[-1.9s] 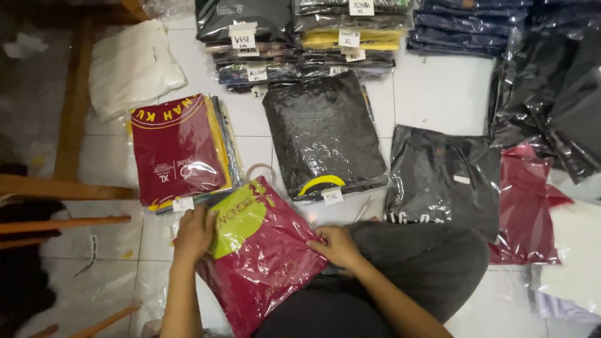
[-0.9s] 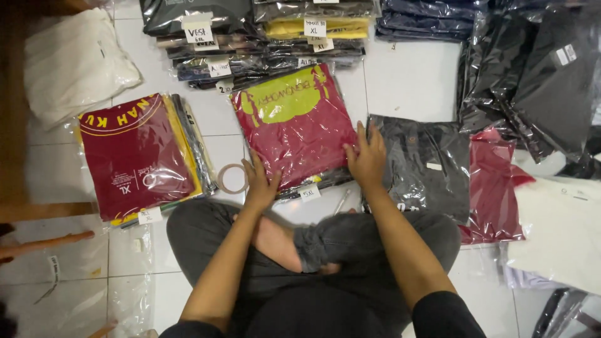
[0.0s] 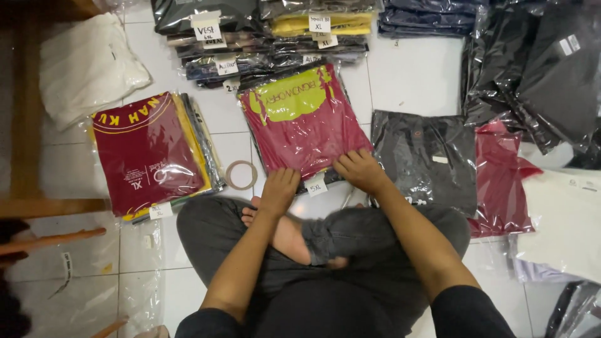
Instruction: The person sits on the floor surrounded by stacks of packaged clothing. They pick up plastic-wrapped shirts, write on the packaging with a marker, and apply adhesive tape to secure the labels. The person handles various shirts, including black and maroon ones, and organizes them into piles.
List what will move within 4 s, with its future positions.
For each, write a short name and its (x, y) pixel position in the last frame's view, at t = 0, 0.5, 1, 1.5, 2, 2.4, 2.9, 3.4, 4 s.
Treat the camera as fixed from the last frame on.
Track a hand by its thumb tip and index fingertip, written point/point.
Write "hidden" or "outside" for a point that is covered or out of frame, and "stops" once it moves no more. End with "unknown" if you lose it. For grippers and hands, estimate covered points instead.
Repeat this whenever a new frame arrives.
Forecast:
roll of masking tape: (241, 175) (241, 175) (241, 175) (241, 175) (227, 166) (262, 165) (320, 194) (319, 199) (305, 190)
white marker pen: (348, 197) (348, 197) (348, 197) (354, 187) (360, 178) (379, 165) (318, 199) (316, 199) (307, 202)
left hand: (297, 178)/(299, 171) (297, 182)/(299, 183) (301, 178)/(291, 159) (266, 163)/(258, 153) (234, 176)/(236, 170) (276, 180)/(271, 171) (309, 192)/(318, 194) (306, 189)/(313, 182) (283, 172)/(295, 186)
right hand: (339, 164)/(336, 160) (342, 157)/(339, 159) (362, 189)/(370, 191) (355, 188)/(369, 192) (381, 158)/(376, 163) (394, 145)/(382, 146) (323, 194)/(320, 179) (322, 196)/(319, 184) (309, 212)/(311, 174)

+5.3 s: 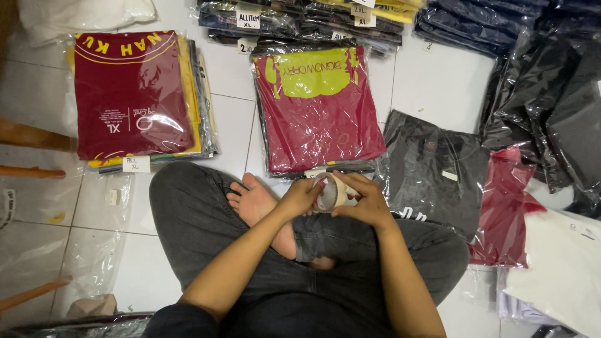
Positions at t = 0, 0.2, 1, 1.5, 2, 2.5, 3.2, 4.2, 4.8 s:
roll of masking tape: (330, 192) (331, 191) (335, 211) (336, 213) (334, 212) (416, 278) (448, 320) (281, 187) (230, 169)
white marker pen: (346, 194) (349, 189) (499, 235) (473, 273) (453, 301) (461, 322) outside (346, 159) (398, 160)
small blank white label: hidden hidden hidden hidden hidden hidden (472, 324) (329, 158) (312, 147)
left hand: (321, 185)/(320, 197) (323, 192)/(321, 199) (324, 205)/(334, 199) (327, 206)/(330, 205) (323, 207)/(329, 203) (414, 269)/(427, 276) (451, 311)/(463, 307) (280, 180)/(289, 166) (231, 163)/(225, 158)
right hand: (329, 214)/(334, 173) (335, 202)/(340, 173) (490, 224)/(494, 227) (438, 300)/(439, 307) (444, 308)/(455, 298) (437, 317)/(458, 313) (473, 328)/(483, 326) (334, 164)/(341, 158) (422, 145)/(380, 149)

